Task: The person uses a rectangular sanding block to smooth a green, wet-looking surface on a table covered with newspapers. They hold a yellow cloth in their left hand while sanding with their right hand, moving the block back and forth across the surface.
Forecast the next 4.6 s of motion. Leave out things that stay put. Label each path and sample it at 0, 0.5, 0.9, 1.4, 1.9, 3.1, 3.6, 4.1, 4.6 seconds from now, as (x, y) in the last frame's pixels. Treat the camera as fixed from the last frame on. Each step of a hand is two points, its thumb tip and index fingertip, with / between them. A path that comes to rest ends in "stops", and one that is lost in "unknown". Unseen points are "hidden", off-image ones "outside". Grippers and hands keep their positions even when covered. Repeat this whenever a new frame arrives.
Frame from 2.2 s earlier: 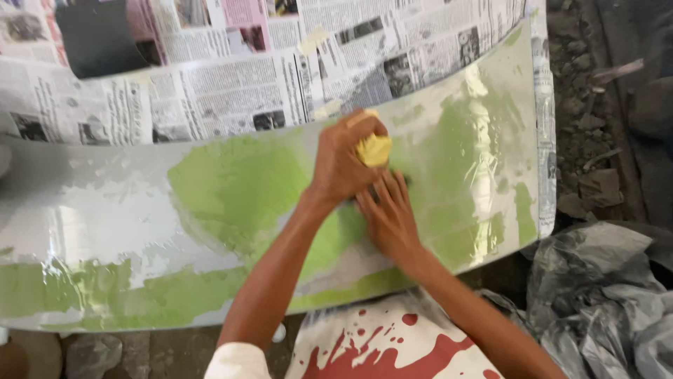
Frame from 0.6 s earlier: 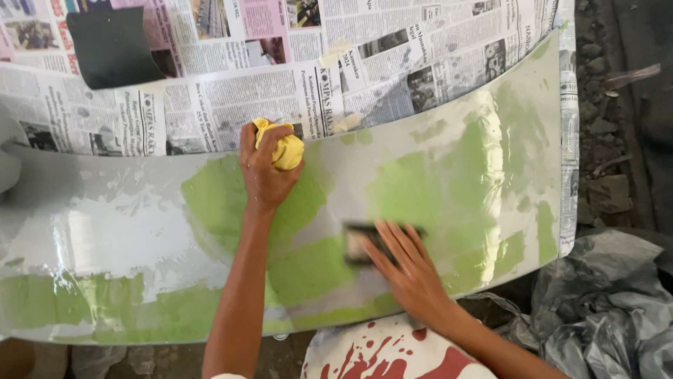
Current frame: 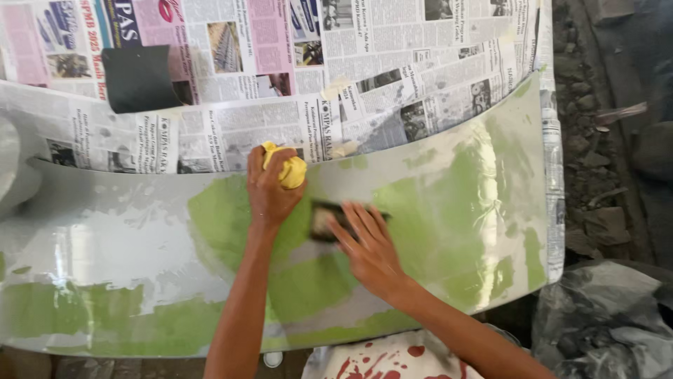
yellow cloth: (287, 168) (278, 167) (303, 195) (300, 189) (302, 192) (297, 194) (297, 194) (295, 193) (300, 198)
dark rectangular sanding block: (347, 223) (335, 209) (359, 197) (389, 266) (385, 245) (400, 228) (382, 174) (376, 182) (380, 235)
left hand: (301, 173)/(292, 152) (295, 177)/(287, 157) (315, 204)/(311, 182) (312, 199)/(307, 178) stops
right hand: (346, 247)/(333, 221) (334, 232)/(324, 205) (356, 221)/(349, 193) (380, 277)/(370, 248) (377, 265)/(370, 238) (387, 243)/(388, 213) (374, 198)/(373, 170) (368, 205)/(370, 176) (370, 239)/(371, 208)

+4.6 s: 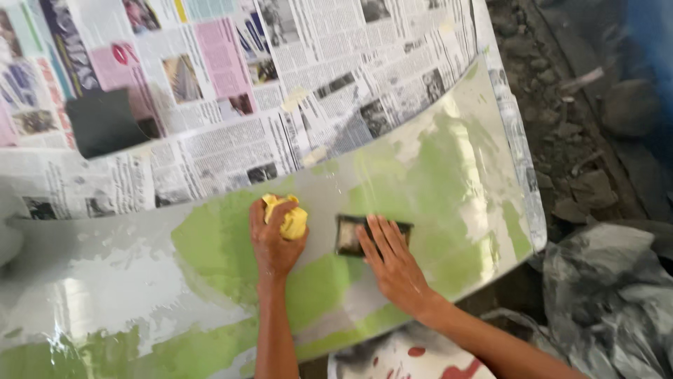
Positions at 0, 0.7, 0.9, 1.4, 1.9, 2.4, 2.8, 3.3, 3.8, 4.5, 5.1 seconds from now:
dark rectangular sanding block: (372, 238) (360, 200) (358, 204) (354, 175) (381, 183) (386, 183) (388, 182) (375, 173) (372, 197) (362, 193) (383, 246)
right hand: (363, 244)/(358, 215) (356, 219)/(352, 191) (354, 225)/(349, 197) (346, 192)/(349, 166) (371, 200)/(377, 170) (361, 194)/(371, 166) (366, 194)/(366, 168) (353, 182)/(349, 158) (356, 218)/(351, 190) (348, 212)/(339, 184) (360, 253)/(353, 223)

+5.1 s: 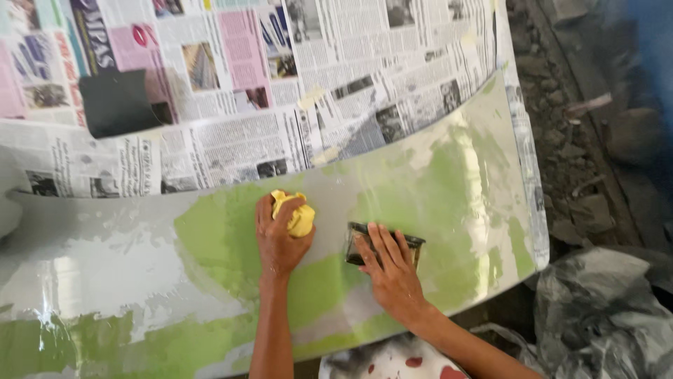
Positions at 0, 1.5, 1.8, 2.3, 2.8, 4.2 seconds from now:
yellow cloth: (297, 215) (286, 204) (288, 209) (289, 208) (290, 206) (295, 194)
dark rectangular sanding block: (384, 247) (397, 221) (408, 174) (412, 257) (432, 212) (482, 169)
left hand: (305, 219)/(299, 196) (301, 212)/(293, 192) (300, 214)/(293, 194) (302, 212)/(295, 191) (306, 216)/(292, 182) (445, 209)/(444, 163)
right hand: (359, 252)/(356, 221) (374, 235)/(374, 207) (389, 184)/(392, 157) (388, 269)/(390, 240) (410, 219)/(416, 192) (462, 162)/(478, 146)

